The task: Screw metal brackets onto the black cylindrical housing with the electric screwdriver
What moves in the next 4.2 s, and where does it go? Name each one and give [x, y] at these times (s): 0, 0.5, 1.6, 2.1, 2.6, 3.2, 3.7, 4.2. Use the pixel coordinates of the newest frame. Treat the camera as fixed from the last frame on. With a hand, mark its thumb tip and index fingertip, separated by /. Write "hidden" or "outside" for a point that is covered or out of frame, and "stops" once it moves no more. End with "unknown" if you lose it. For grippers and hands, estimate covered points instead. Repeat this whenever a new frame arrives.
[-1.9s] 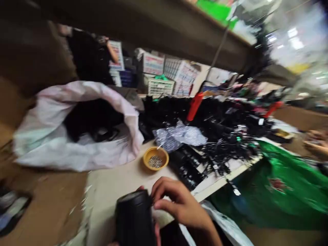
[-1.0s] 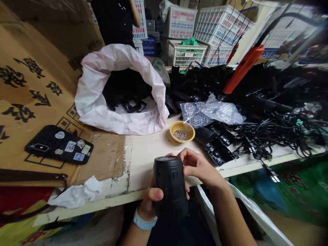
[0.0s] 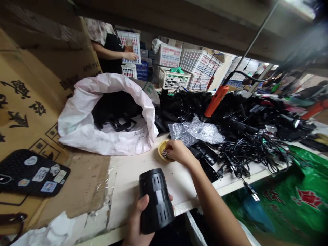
black cylindrical housing: [156, 201] [152, 207] [153, 207] [154, 209] [154, 207] [149, 209] [145, 210] [149, 200]
left hand: [147, 193]/[158, 184] [142, 202]/[161, 177] [142, 206]/[164, 180] [143, 206]/[162, 188] [145, 203]/[161, 186] unknown
right hand: [166, 151]/[166, 153] [167, 214]/[173, 217] unknown

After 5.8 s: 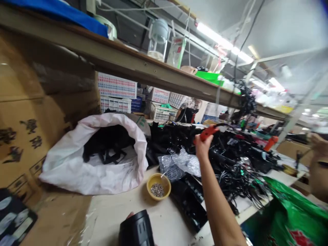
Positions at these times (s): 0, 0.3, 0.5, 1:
orange electric screwdriver: [207, 134] [211, 170] [188, 176] [187, 191]
right hand: [199, 130]/[202, 132] [188, 175]/[188, 168] [162, 188]/[164, 181] [146, 219]/[151, 213]

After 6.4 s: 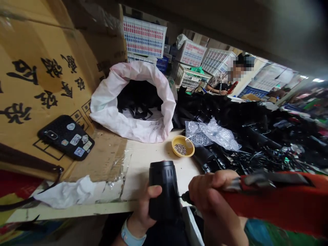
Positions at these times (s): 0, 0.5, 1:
black cylindrical housing: [165, 191] [162, 181] [160, 187]
orange electric screwdriver: [266, 198] [246, 168] [250, 184]
left hand: [160, 187]/[170, 182] [157, 177]/[168, 173] [156, 181]/[168, 180]
right hand: [211, 188]/[216, 188] [207, 166]/[211, 162] [203, 199]/[209, 193]

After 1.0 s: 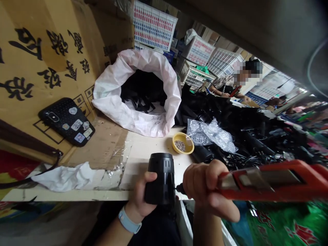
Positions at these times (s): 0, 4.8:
black cylindrical housing: [161, 179] [136, 190]
orange electric screwdriver: [259, 183] [254, 124]
left hand: [157, 173]/[168, 174] [123, 189]/[136, 169]
right hand: [209, 193]/[214, 188] [162, 208]/[160, 218]

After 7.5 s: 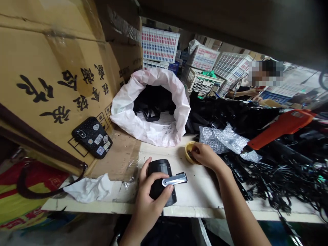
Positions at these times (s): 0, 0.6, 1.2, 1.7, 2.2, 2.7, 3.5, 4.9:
orange electric screwdriver: [279, 130] [279, 130] [279, 130] [279, 130] [279, 130] [285, 133] [250, 156] hidden
left hand: [167, 182]/[167, 180] [167, 183]/[168, 179] [167, 184]/[165, 172] [166, 184]/[162, 176] [164, 183]/[161, 186] stops
right hand: [194, 152]/[193, 155] [182, 158]/[178, 162] [176, 175]/[175, 179] [165, 183]/[168, 185] [166, 183]/[178, 164] [255, 134]/[267, 135] [192, 157]/[204, 152] unknown

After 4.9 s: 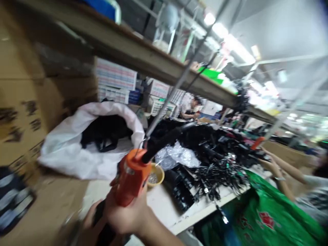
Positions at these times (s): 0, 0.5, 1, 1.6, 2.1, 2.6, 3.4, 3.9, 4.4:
black cylindrical housing: hidden hidden [130, 219] [126, 216] [126, 217] [127, 216] [125, 216] [125, 215] [125, 212]
black U-shaped metal bracket: hidden hidden [122, 216] [116, 219] [119, 218] [119, 218] [117, 219] [115, 215] [115, 210]

